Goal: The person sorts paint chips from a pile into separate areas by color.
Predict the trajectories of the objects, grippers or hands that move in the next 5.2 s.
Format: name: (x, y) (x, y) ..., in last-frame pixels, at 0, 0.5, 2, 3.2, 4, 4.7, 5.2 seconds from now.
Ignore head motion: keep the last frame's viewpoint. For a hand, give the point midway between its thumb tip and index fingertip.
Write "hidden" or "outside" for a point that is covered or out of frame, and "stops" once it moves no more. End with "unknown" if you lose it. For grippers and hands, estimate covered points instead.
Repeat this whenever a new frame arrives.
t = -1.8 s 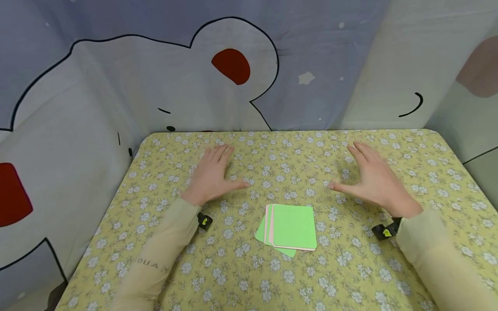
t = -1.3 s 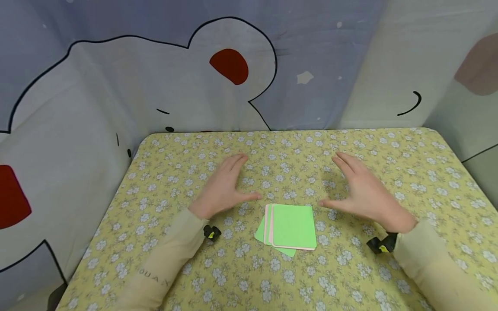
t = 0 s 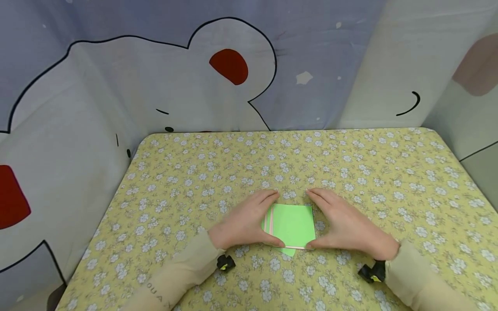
green square paint chip: (294, 225) (294, 226) (262, 180) (240, 165) stops
left hand: (279, 217) (279, 223) (251, 180) (232, 163) (247, 169) (261, 184) (270, 198)
right hand: (303, 217) (300, 225) (270, 180) (247, 162) (264, 157) (283, 168) (297, 183)

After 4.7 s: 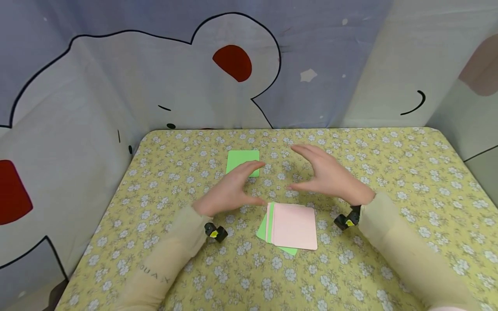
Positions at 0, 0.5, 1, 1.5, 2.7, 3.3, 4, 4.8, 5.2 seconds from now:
pink square paint chip: (296, 226) (296, 226) (296, 226) (296, 226) (297, 224) (300, 208) (302, 170) (299, 165) (299, 166)
left hand: (264, 182) (273, 197) (279, 212) (281, 222) (283, 221) (285, 204) (288, 170) (287, 164) (287, 164)
right hand: (286, 166) (300, 182) (308, 201) (305, 219) (305, 224) (308, 209) (308, 171) (304, 165) (303, 165)

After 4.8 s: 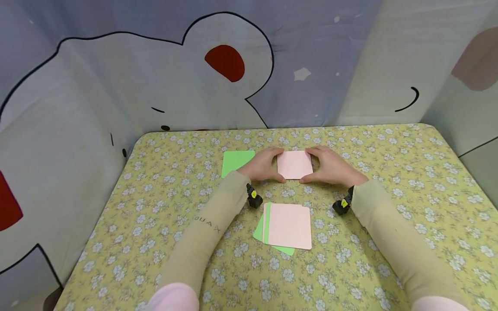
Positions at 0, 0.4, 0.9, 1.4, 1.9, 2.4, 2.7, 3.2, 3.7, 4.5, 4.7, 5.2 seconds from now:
left hand: (283, 164) (283, 164) (283, 167) (284, 177) (280, 190) (277, 199) (276, 206) (276, 216) stops
right hand: (299, 164) (299, 164) (300, 166) (304, 176) (304, 188) (302, 197) (303, 202) (302, 211) (298, 221) (297, 227) (297, 227) (297, 223)

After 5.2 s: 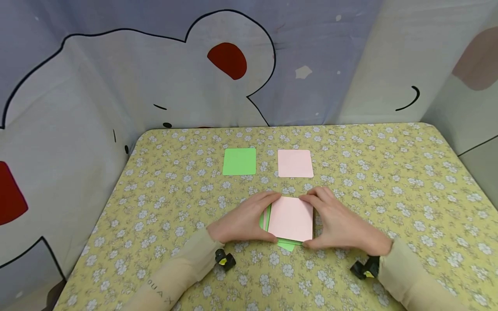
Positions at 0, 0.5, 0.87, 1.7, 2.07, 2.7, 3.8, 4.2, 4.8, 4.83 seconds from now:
pink square paint chip: (291, 219) (290, 208) (293, 200) (295, 179) (295, 169) (296, 157) (294, 163) stops
left hand: (277, 215) (277, 206) (278, 198) (281, 179) (282, 168) (283, 157) (283, 162) (282, 164) (284, 177) (284, 178)
right hand: (297, 219) (301, 209) (301, 200) (304, 180) (303, 169) (301, 157) (300, 161) (301, 164) (303, 168) (303, 169)

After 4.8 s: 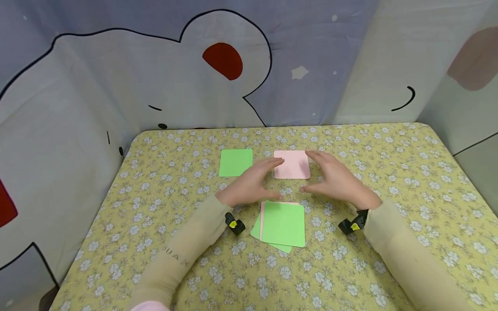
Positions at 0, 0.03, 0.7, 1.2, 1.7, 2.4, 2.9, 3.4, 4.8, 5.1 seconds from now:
green square paint chip: (283, 225) (283, 225) (283, 225) (283, 225) (283, 225) (284, 225) (285, 226) (285, 222) (259, 180) (253, 180)
left hand: (281, 178) (281, 179) (277, 198) (274, 217) (270, 221) (270, 220) (270, 219) (272, 220) (247, 180) (240, 180)
right hand: (300, 169) (300, 170) (299, 183) (297, 204) (294, 220) (291, 225) (290, 228) (290, 224) (273, 180) (265, 180)

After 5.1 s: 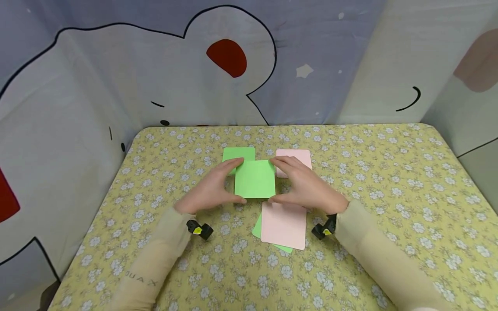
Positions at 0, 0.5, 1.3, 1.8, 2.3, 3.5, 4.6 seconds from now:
green square paint chip: (255, 179) (243, 168) (238, 158) stops
left hand: (242, 178) (231, 167) (228, 158) (229, 159) (229, 158) (251, 176) (267, 195)
right hand: (267, 179) (255, 167) (246, 158) (246, 159) (246, 158) (271, 167) (292, 190)

